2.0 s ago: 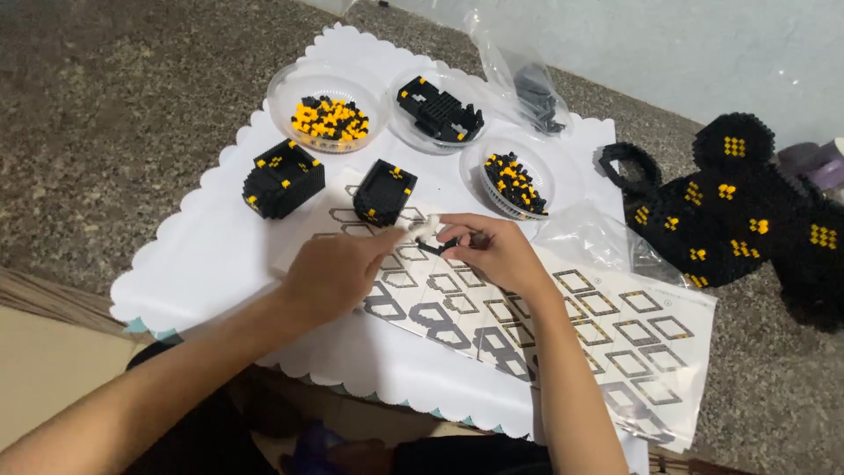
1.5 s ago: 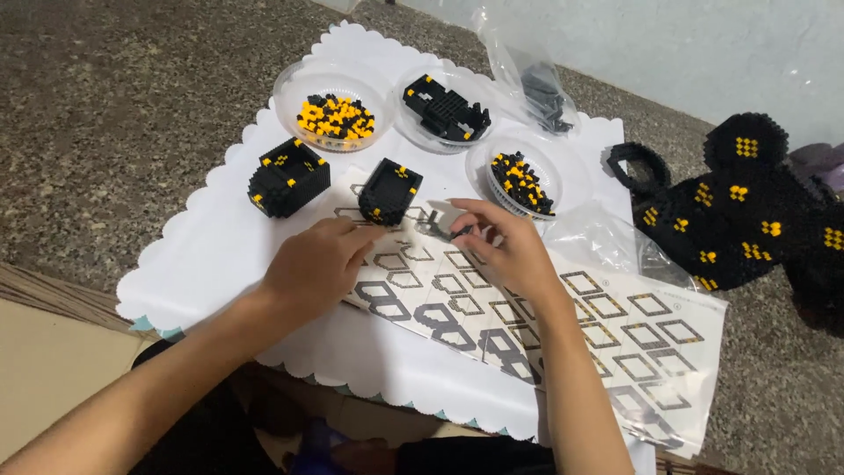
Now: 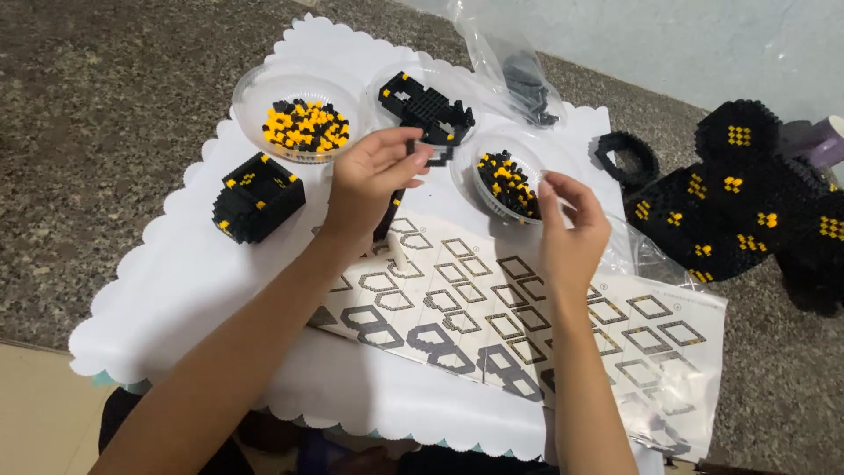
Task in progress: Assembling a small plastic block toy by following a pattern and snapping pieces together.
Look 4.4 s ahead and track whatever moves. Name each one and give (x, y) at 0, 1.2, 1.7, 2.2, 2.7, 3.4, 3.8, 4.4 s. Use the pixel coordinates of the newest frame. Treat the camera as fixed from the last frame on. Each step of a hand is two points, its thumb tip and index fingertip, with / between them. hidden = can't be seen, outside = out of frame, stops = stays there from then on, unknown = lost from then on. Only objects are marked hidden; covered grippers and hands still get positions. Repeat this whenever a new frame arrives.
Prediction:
U-shaped black block assembly: (433, 157) (458, 199) (463, 214) (462, 206) (485, 215) (490, 201) stops
left hand: (427, 157)/(420, 137) (450, 188)/(449, 173) (455, 202)/(460, 189) (453, 192)/(457, 178) (471, 207)/(473, 189) (468, 211)/(468, 200) (454, 194)/(458, 187) (429, 159)/(436, 164)
right hand: (540, 185)/(548, 176) (487, 205)/(493, 206) (496, 206)/(495, 206) (501, 206)/(501, 195) (455, 227)/(473, 189) (489, 207)/(478, 200) (489, 204)/(482, 211) (488, 207)/(478, 203)

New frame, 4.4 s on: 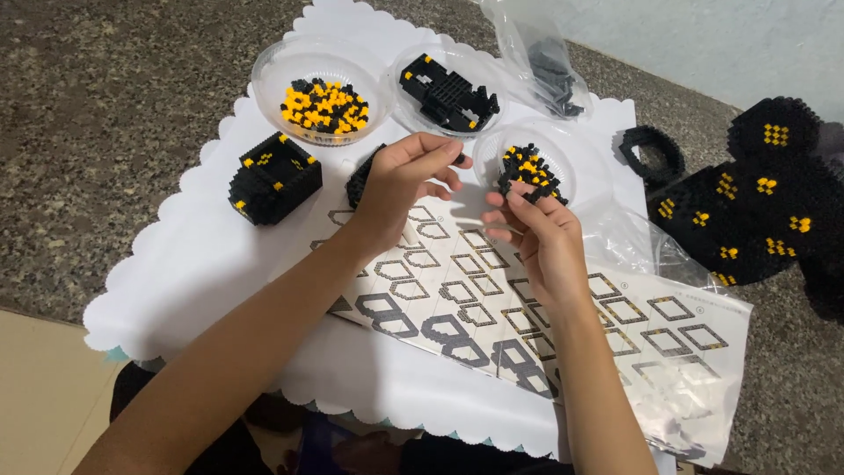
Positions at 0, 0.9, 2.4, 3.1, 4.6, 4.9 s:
U-shaped black block assembly: (521, 191) (508, 204) (499, 204) (501, 202) stops
left hand: (458, 143)/(463, 149) (481, 176)/(484, 168) (478, 180)/(483, 175) (477, 177)/(482, 176) (485, 183)/(490, 174) (485, 182)/(490, 172)
right hand: (513, 196)/(502, 192) (496, 207)/(488, 212) (486, 209)/(477, 211) (490, 208)/(482, 211) stops

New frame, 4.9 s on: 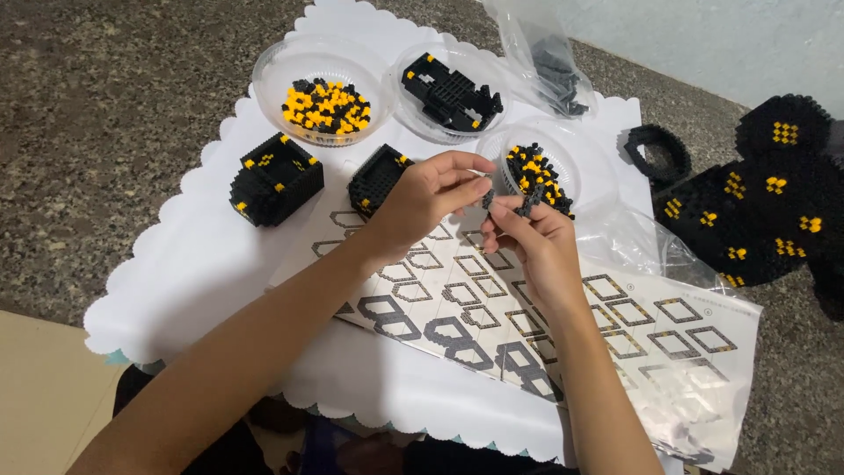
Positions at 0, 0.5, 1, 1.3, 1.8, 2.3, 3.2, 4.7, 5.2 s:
U-shaped black block assembly: (509, 205) (509, 206) (499, 212) (458, 251) (456, 255) (458, 256) (441, 246) stops
small white toy hammer: hidden hidden hidden (384, 240) (420, 233) (443, 227) (445, 228) (419, 207) (410, 227)
left hand: (487, 183)/(493, 172) (488, 185)/(493, 177) (470, 189)/(472, 172) (362, 265)/(356, 243) (392, 259)/(398, 249) (397, 270)/(424, 225) (403, 264)/(428, 226) (387, 247)/(394, 217) (374, 263)/(389, 233)
right hand: (495, 212)/(486, 206) (494, 213)/(485, 210) (486, 222)/(487, 204) (451, 268)/(456, 230) (474, 249)/(475, 220) (478, 251)/(473, 223) (455, 263)/(468, 213) (455, 260)/(450, 230) (464, 256)/(452, 229)

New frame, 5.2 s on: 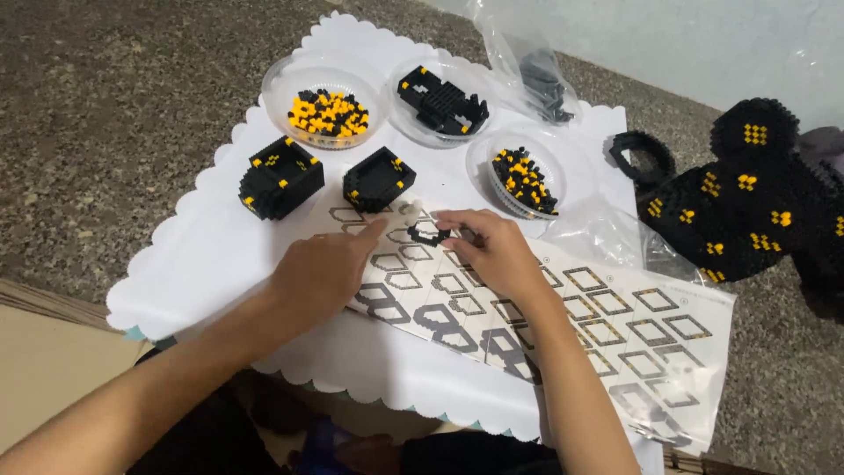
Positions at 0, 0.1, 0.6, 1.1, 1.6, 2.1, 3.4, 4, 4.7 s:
U-shaped black block assembly: (427, 236) (426, 236) (428, 238) (429, 237) (431, 236) (436, 226) (483, 190) (477, 193) (460, 170)
small white toy hammer: (400, 218) (409, 208) (401, 232) (418, 212) (401, 215) (288, 233) stops
left hand: (366, 249)/(381, 224) (376, 235)/(385, 211) (364, 256)/(379, 235) (375, 245)/(388, 219) (363, 240)/(373, 224) (317, 233)/(329, 227) (467, 198)/(471, 190) (457, 179)/(461, 173) (443, 150)/(446, 152)
right hand: (448, 245)/(438, 220) (449, 247)/(437, 221) (448, 247)/(437, 222) (451, 246)/(440, 222) (451, 246)/(442, 223) (448, 240)/(445, 208) (519, 182)/(515, 170) (510, 188)/(513, 172) (540, 201)/(542, 173)

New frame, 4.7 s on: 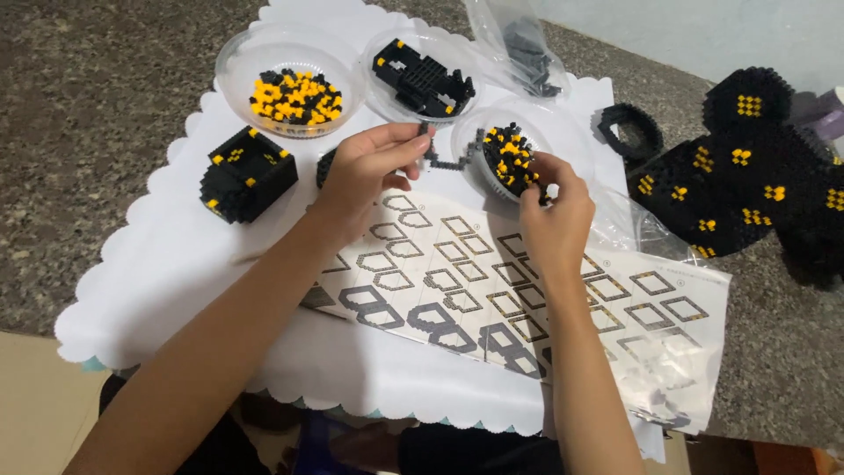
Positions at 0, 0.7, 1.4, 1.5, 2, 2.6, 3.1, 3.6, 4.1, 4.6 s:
U-shaped black block assembly: (448, 160) (439, 151) (440, 157) (440, 157) (474, 182) (467, 185) (466, 187) (486, 174) (483, 176) (475, 177)
left hand: (429, 138)/(431, 139) (415, 128)/(419, 128) (419, 131)/(421, 132) (421, 131)/(423, 132) (447, 177)/(451, 168) (450, 200)/(451, 175) (445, 186)/(446, 171) (427, 142)/(432, 140) (440, 158)/(451, 149) (444, 161)/(451, 154)
right hand: (534, 187)/(536, 156) (508, 216)/(475, 156) (492, 196)/(480, 186) (496, 188)/(483, 178) (474, 200)/(465, 179) (474, 190)/(454, 186) (461, 201)/(458, 195) (479, 187)/(471, 190) (478, 188)/(467, 189) (474, 194)/(466, 195)

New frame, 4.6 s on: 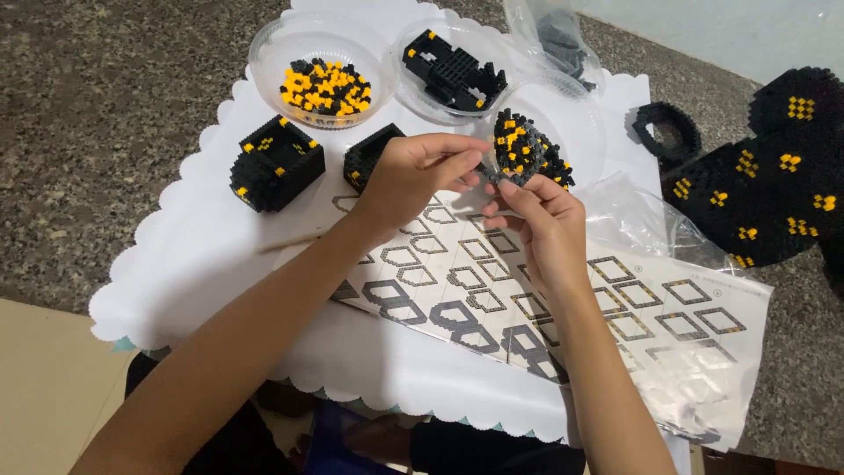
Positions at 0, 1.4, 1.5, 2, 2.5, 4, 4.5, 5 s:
U-shaped black block assembly: (509, 173) (506, 176) (506, 175) (506, 176) (506, 179) (442, 250) stops
small white toy hammer: (294, 240) (294, 240) (294, 240) (294, 240) (294, 240) (395, 275) (408, 270) (428, 261)
left hand: (480, 155)/(485, 148) (480, 163)/(482, 161) (481, 163)/(483, 163) (480, 163)/(483, 163) (481, 169)/(481, 165) (380, 268)/(389, 258) (386, 259)/(391, 262) (391, 270)/(410, 248)
right hand: (506, 190)/(497, 191) (503, 192)/(498, 202) (502, 192)/(498, 202) (506, 193)/(500, 202) (503, 195)/(498, 202) (444, 269)/(444, 218) stops

